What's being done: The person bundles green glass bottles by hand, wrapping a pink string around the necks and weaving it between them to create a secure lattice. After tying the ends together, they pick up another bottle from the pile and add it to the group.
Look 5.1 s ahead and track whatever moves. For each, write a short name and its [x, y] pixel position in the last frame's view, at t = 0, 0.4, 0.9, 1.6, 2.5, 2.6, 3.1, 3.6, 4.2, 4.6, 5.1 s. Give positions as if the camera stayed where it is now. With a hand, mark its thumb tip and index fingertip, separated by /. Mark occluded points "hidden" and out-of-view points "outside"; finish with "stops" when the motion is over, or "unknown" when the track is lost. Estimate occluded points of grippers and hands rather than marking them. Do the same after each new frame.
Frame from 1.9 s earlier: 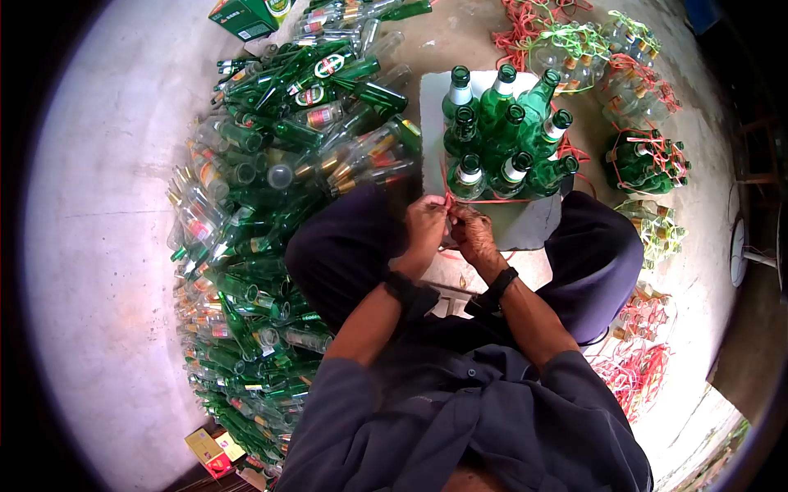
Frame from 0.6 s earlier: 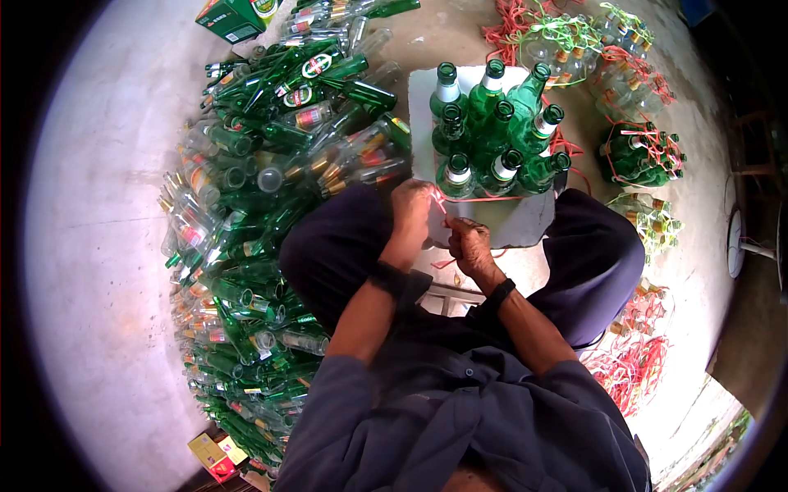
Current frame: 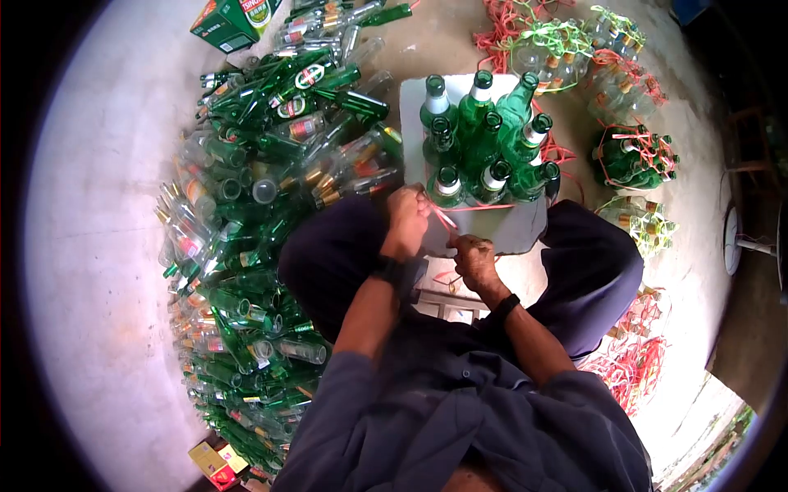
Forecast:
pink plastic string: [440, 214] [443, 213] [440, 216] [441, 221] [454, 236] [457, 229] [458, 221] [451, 208] [458, 212] [460, 211] [466, 212]
left hand: [422, 181]/[412, 189] [419, 182]/[415, 187] [435, 208]/[436, 212] [435, 202]/[438, 207] [431, 238]/[426, 242] [431, 233]/[428, 241] [410, 216]/[427, 220] [389, 204]/[412, 204] [431, 194]/[451, 157] [446, 186]/[455, 154] [460, 186]/[460, 169]
right hand: [448, 242]/[448, 245] [454, 237]/[452, 242] [447, 239]/[445, 243] [437, 255]/[438, 256] [480, 242]/[483, 244] [482, 232]/[488, 235] [480, 215]/[473, 225] [485, 219]/[480, 221] [462, 207]/[455, 219] [469, 208]/[460, 223] [479, 212]/[470, 225]

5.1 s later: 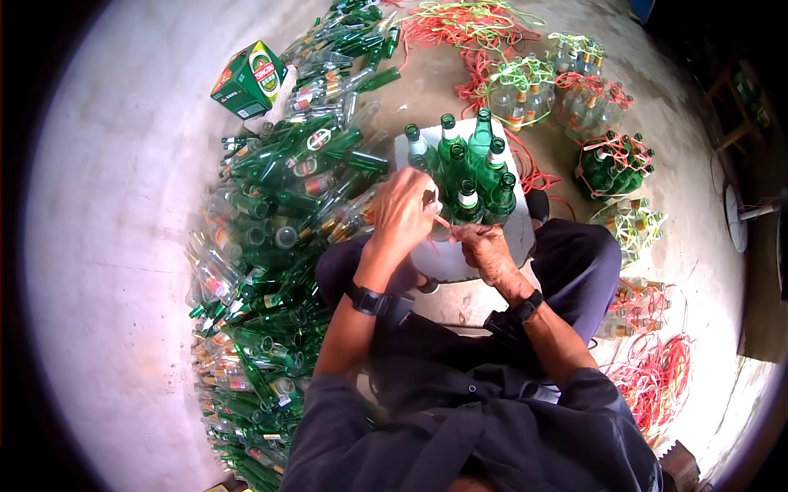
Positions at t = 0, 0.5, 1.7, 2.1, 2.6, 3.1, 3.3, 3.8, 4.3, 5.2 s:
pink plastic string: [445, 224] [457, 214] [454, 220] [460, 219] [473, 204] [478, 204] [484, 200] [492, 196] [501, 196] [517, 212]
left hand: [435, 203]/[432, 188] [442, 201]/[437, 194] [434, 184]/[444, 194] [426, 184]/[438, 197] [426, 184]/[438, 194] [424, 185]/[437, 192] [424, 185]/[438, 193] [430, 190]/[429, 181] [550, 240]/[548, 236] [493, 264]/[503, 246]
right hand: [457, 225]/[452, 237] [475, 211]/[472, 226] [480, 230]/[472, 244] [485, 227]/[486, 238] [504, 202]/[513, 211] [519, 201]/[527, 205] [530, 199]/[535, 201] [534, 181]/[540, 191] [531, 174]/[531, 177] [533, 169]/[520, 165]

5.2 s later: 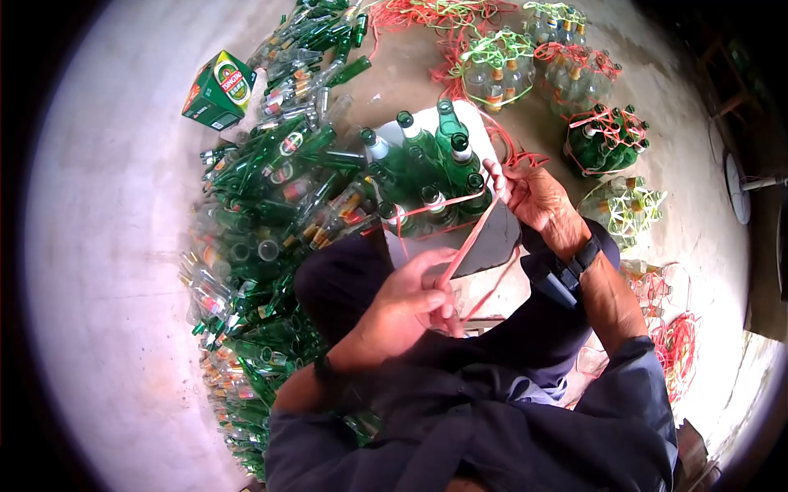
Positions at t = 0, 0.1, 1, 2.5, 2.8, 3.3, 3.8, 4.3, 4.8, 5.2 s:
pink plastic string: [483, 221] [491, 227] [513, 184] [471, 137] [474, 137] [429, 209] [431, 207] [428, 207] stops
left hand: [446, 296]/[463, 267] [469, 307]/[482, 292] [535, 213]/[547, 221] [426, 77]/[421, 82] [400, 98]/[389, 106] [357, 131]/[354, 143] [351, 179]/[358, 192] [348, 179]/[357, 190] [356, 183]/[365, 192] [356, 183]/[366, 192]
right hand: [504, 164]/[490, 160] [501, 163]/[490, 159] [500, 157]/[488, 160] [503, 164]/[491, 160] [505, 162]/[493, 158] [500, 157]/[489, 154] [496, 152]/[489, 151] [450, 211]/[457, 197] [454, 222]/[459, 211] [442, 214]/[443, 206]

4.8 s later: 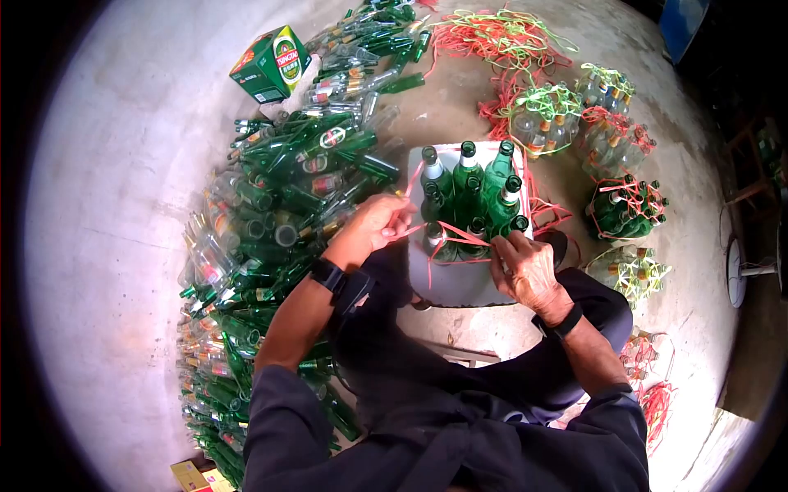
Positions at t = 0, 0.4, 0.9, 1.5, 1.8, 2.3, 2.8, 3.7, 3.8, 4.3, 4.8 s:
pink plastic string: [468, 237] [466, 235] [448, 241] [452, 239] [453, 239] [455, 238] [456, 238] [461, 238] [461, 237] [473, 236] [473, 235]
left hand: [405, 195]/[411, 206] [406, 195]/[413, 206] [407, 201]/[415, 212] [419, 222]/[421, 228] [415, 224]/[420, 234] [414, 218]/[422, 218] [413, 190]/[416, 198] [446, 237]/[427, 209] stops
right hand: [494, 255]/[502, 246] [486, 246]/[489, 239] [471, 286]/[469, 282] [452, 274]/[452, 256] [436, 259]/[434, 252] [439, 240]/[442, 249] [434, 241]/[438, 246] [439, 243]/[444, 239] [442, 241]/[445, 237] [522, 187]/[529, 198] [518, 202]/[522, 206]

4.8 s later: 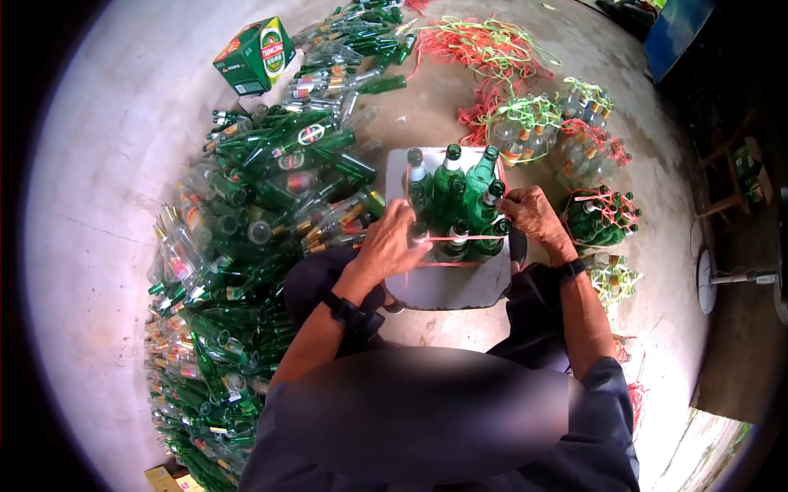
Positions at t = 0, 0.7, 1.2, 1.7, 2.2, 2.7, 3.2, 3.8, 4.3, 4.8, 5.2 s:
pink plastic string: [456, 237] [456, 240] [454, 239] [454, 239] [455, 238] [444, 239] stops
right hand: [501, 207]/[504, 211] [504, 203]/[499, 216] [505, 200]/[506, 214] [515, 231]/[506, 247] [457, 256]/[469, 236] [458, 228]/[473, 224] [461, 238]/[458, 227] [461, 237]/[460, 230] [462, 249]/[460, 231] [461, 253]/[461, 233] [453, 245]/[462, 229]

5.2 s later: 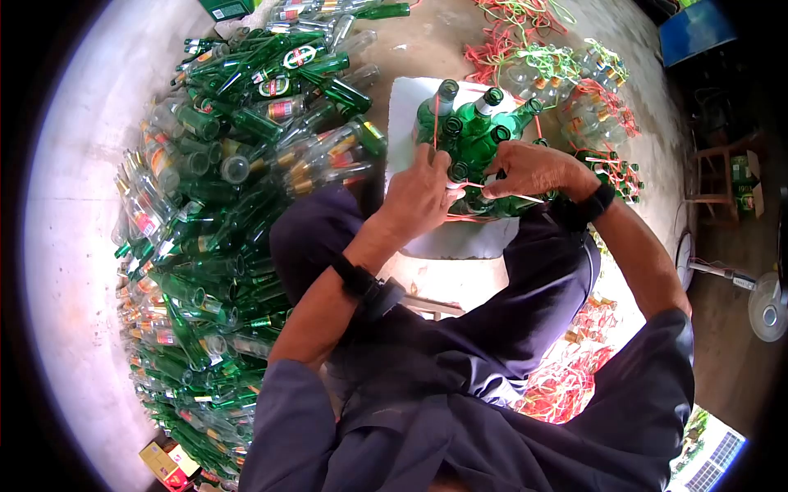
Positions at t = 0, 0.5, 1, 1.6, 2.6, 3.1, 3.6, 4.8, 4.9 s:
right hand: [488, 195]/[492, 177] [491, 193]/[504, 186] [486, 205]/[495, 192] [495, 110]/[502, 92] [487, 91]/[499, 88] [484, 95]/[504, 89] [483, 98]/[505, 93] [485, 93]/[514, 93] [485, 93]/[513, 92]

